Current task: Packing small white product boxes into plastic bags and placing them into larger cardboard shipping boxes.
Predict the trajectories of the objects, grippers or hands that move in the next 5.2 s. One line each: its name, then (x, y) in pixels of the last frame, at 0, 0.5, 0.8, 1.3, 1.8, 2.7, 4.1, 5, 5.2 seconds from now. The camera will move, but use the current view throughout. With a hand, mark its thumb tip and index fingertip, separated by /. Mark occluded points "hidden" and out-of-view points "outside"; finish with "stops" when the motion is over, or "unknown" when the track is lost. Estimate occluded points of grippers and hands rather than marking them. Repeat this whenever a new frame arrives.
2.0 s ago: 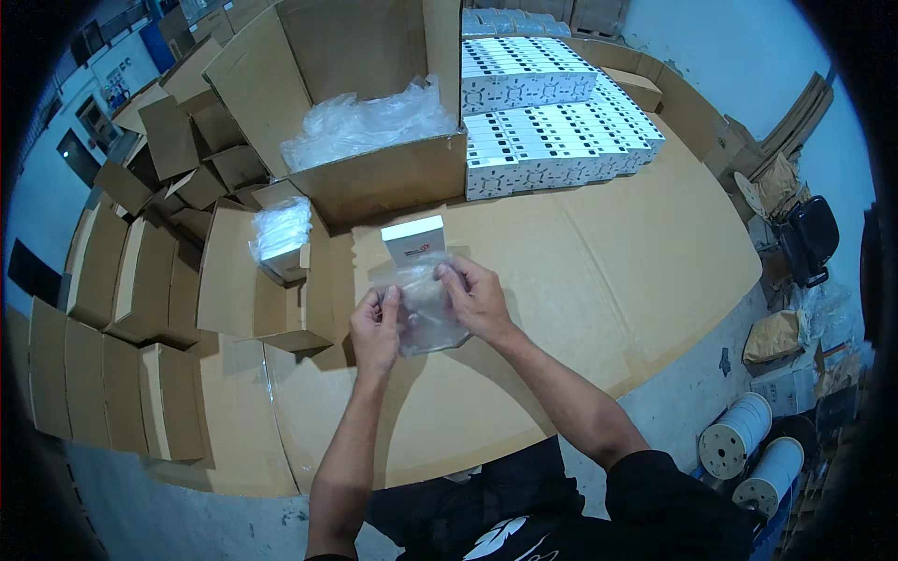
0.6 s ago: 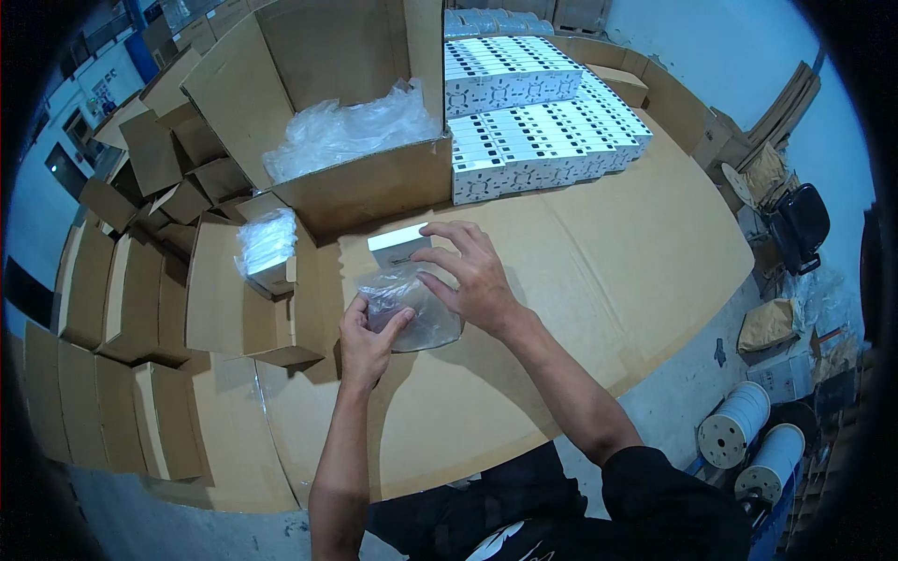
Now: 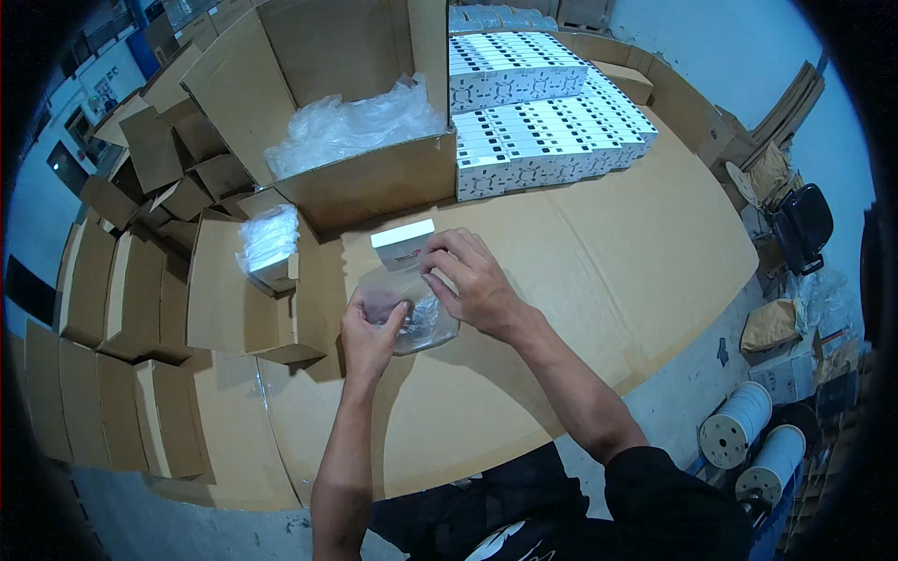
small white product box: (403, 244) (403, 244) (403, 244) (403, 244) (403, 243) (410, 205) (395, 259) (397, 275) (396, 274)
clear plastic bag: (411, 310) (408, 309) (408, 306) (409, 301) (411, 294) (405, 292) stops
left hand: (407, 305)/(393, 292) (406, 303)/(390, 286) (429, 320)/(398, 284) (429, 329)/(400, 291) (424, 332)/(400, 293) (417, 328)/(392, 286) (382, 273)/(384, 267) (356, 260)/(363, 239) (355, 261)/(360, 234)
right hand: (432, 282)/(433, 271) (420, 293)/(413, 275) (416, 293)/(403, 283) (428, 288)/(405, 277) (441, 244)/(415, 223) (444, 215)/(454, 207) (420, 243)/(422, 227) (427, 234)/(406, 233) (424, 235)/(407, 234)

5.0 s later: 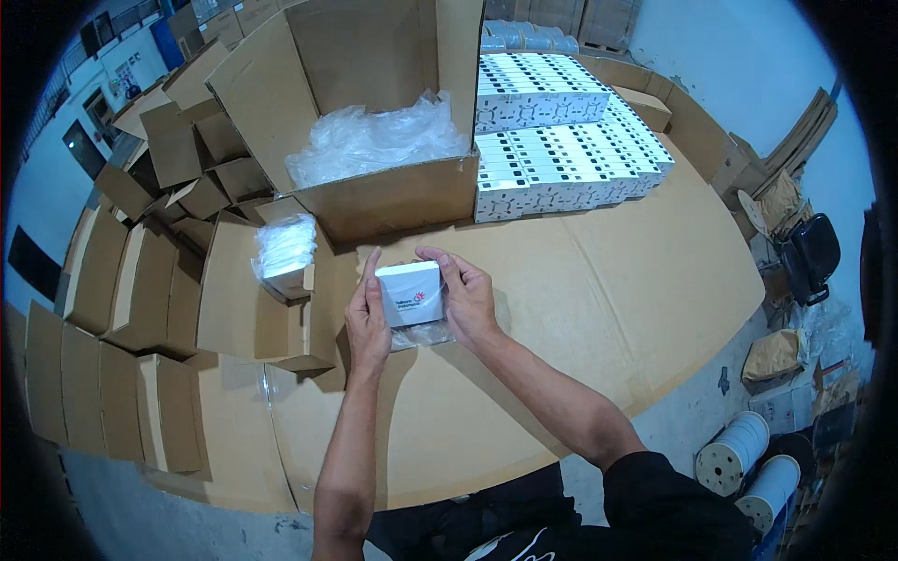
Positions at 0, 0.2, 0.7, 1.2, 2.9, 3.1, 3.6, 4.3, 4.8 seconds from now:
small white product box: (410, 293) (409, 292) (410, 294) (410, 295) (409, 302) (409, 301) (412, 300) (409, 305) (262, 265)
clear plastic bag: (415, 311) (413, 309) (412, 301) (406, 292) (404, 295) (405, 296) (410, 301) (401, 307) (250, 266)
left hand: (371, 275)/(378, 254) (369, 277)/(375, 249) (361, 283)/(376, 254) (347, 282)/(362, 252) (391, 287)/(378, 290) (381, 284)/(371, 287) (404, 305)/(395, 282) (403, 364)/(366, 322) (393, 449)/(374, 419)
right hand: (442, 254)/(421, 251) (439, 255)/(422, 252) (443, 258)/(434, 239) (434, 260)/(439, 225) (436, 299)/(421, 282) (432, 296)/(419, 277) (432, 298)/(422, 277) (434, 298)/(430, 281) (305, 264)/(299, 244)

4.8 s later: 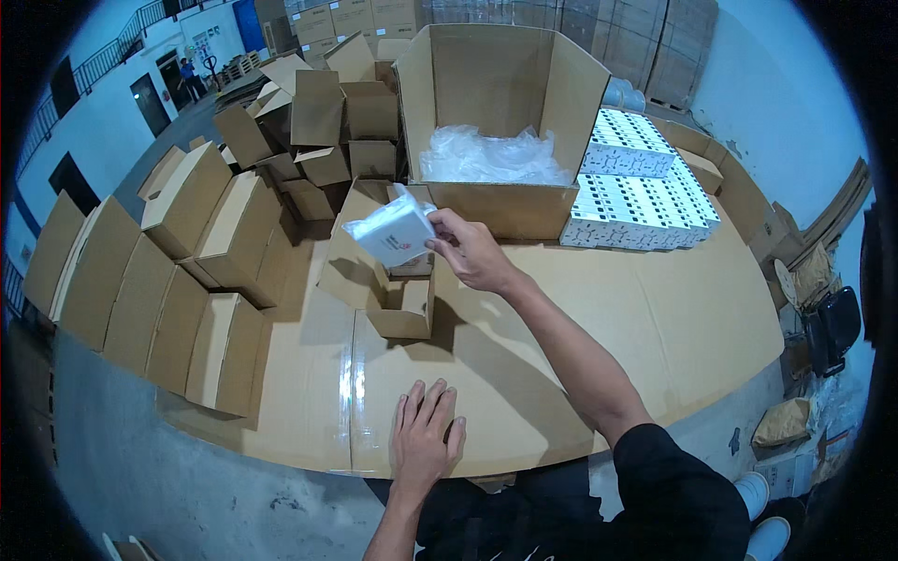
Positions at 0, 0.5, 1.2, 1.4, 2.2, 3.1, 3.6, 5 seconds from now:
small white product box: (396, 233) (407, 248) (402, 256) (401, 260) (413, 252) stops
clear plastic bag: (391, 229) (405, 243) (400, 252) (398, 256) (412, 249) stops
small white product box: hidden hidden hidden hidden hidden (709, 228) (709, 241) (509, 262)
right hand: (431, 242)/(428, 225) (434, 248)/(433, 232) (425, 255)/(413, 246) (419, 257)/(412, 251) (572, 278)/(572, 251) (703, 235)/(710, 216) (710, 251)/(712, 237) (525, 284)/(525, 270)

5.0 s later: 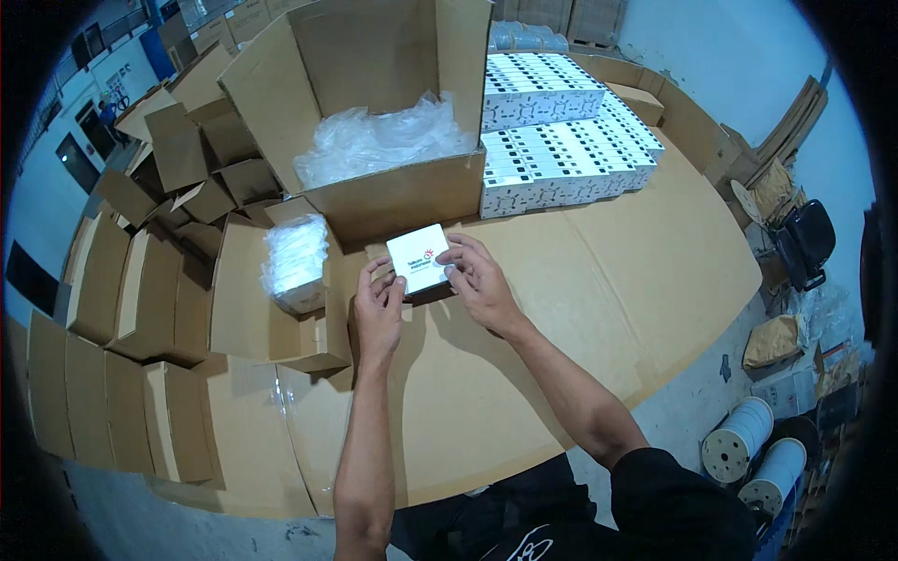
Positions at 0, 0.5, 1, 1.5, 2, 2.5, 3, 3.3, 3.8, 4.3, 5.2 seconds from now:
clear plastic bag: hidden hidden hidden hidden (356, 133) (350, 111) (346, 101) (347, 110) (335, 93) (355, 64) (431, 320)
left hand: (401, 277)/(392, 262) (407, 281)/(396, 261) (393, 269)/(377, 249) (358, 105)/(356, 102) (339, 132)/(336, 123) (336, 109)/(333, 105) (336, 106)/(331, 95) (333, 108)/(334, 99) (331, 91)/(320, 77) (368, 69)/(332, 51) (402, 293)/(406, 302)
right hand: (448, 275)/(445, 259) (454, 269)/(459, 244) (479, 263)/(473, 237) (485, 266)/(478, 252) (482, 273)/(476, 261) (481, 273)/(475, 262) (479, 274)/(473, 263) (479, 274)/(474, 264) (478, 274)/(473, 265) (480, 263)/(480, 254) (454, 311)/(455, 307)

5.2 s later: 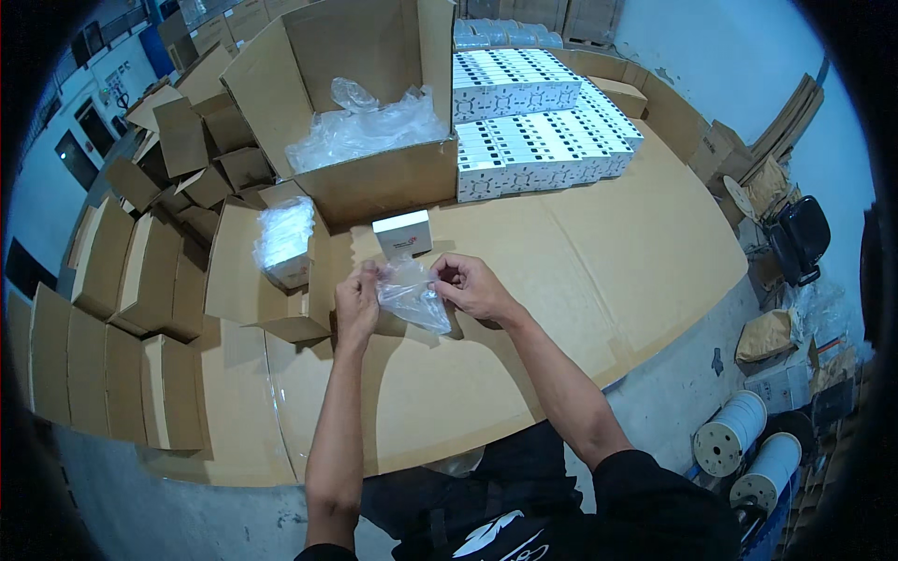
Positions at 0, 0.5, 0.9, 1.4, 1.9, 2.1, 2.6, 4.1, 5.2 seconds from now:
clear plastic bag: (410, 295) (410, 277) (400, 269) (405, 269) (400, 271) (406, 270) (426, 281) (418, 296) (421, 295)
left hand: (383, 268)/(388, 279) (397, 286)/(397, 277) (391, 280)/(388, 277) (373, 270)/(357, 282) (394, 276)/(401, 269) (376, 273)/(388, 267) (395, 275)/(398, 279) (372, 274)/(381, 284) (426, 303)/(404, 280)
right hand: (431, 285)/(432, 282) (438, 262)/(439, 258) (432, 278)/(434, 264) (459, 274)/(459, 273) (449, 281)/(453, 277) (455, 277)/(459, 270) (450, 253)/(445, 263) (454, 256)/(455, 271) (456, 247)/(459, 227)

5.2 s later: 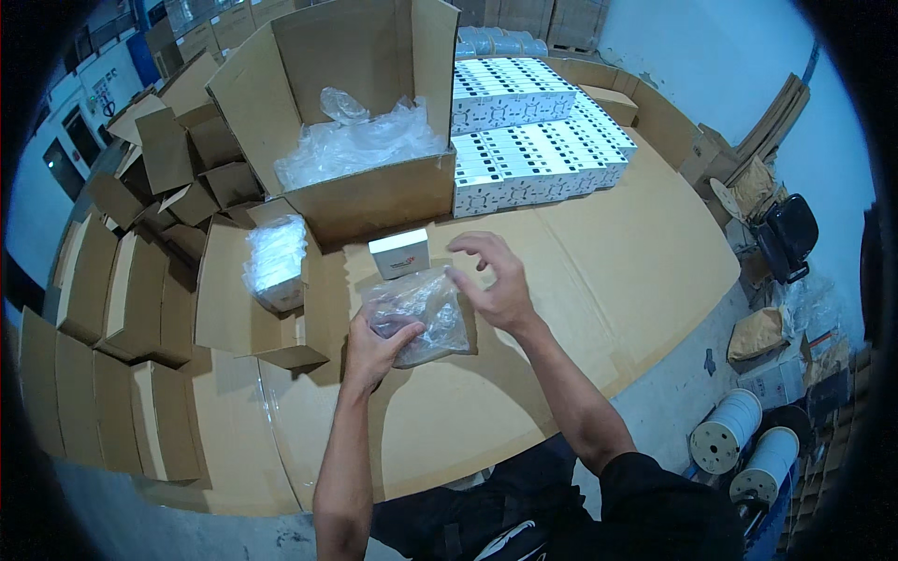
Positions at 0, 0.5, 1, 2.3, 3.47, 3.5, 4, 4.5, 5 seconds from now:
small white product box: (400, 254) (400, 254) (400, 254) (414, 217) (404, 277) (403, 279) (386, 279) (397, 295) (400, 291)
clear plastic bag: (418, 317) (408, 322) (410, 318) (405, 304) (406, 309) (405, 310) (394, 294) (394, 289) (398, 285)
left hand: (424, 325)/(400, 301) (419, 320)/(401, 305) (429, 331)/(408, 300) (410, 332)/(387, 292) (406, 328)/(384, 292) (407, 328)/(384, 291) (372, 288)/(374, 287) (362, 276)/(369, 270) (378, 278)/(379, 274)
right hand: (454, 267)/(457, 247) (433, 300)/(433, 289) (423, 299)/(418, 289) (438, 226)/(447, 214) (426, 257)/(432, 247) (424, 260)/(430, 250) (414, 267)/(411, 258) (414, 253)/(401, 253) (410, 271)/(403, 263)

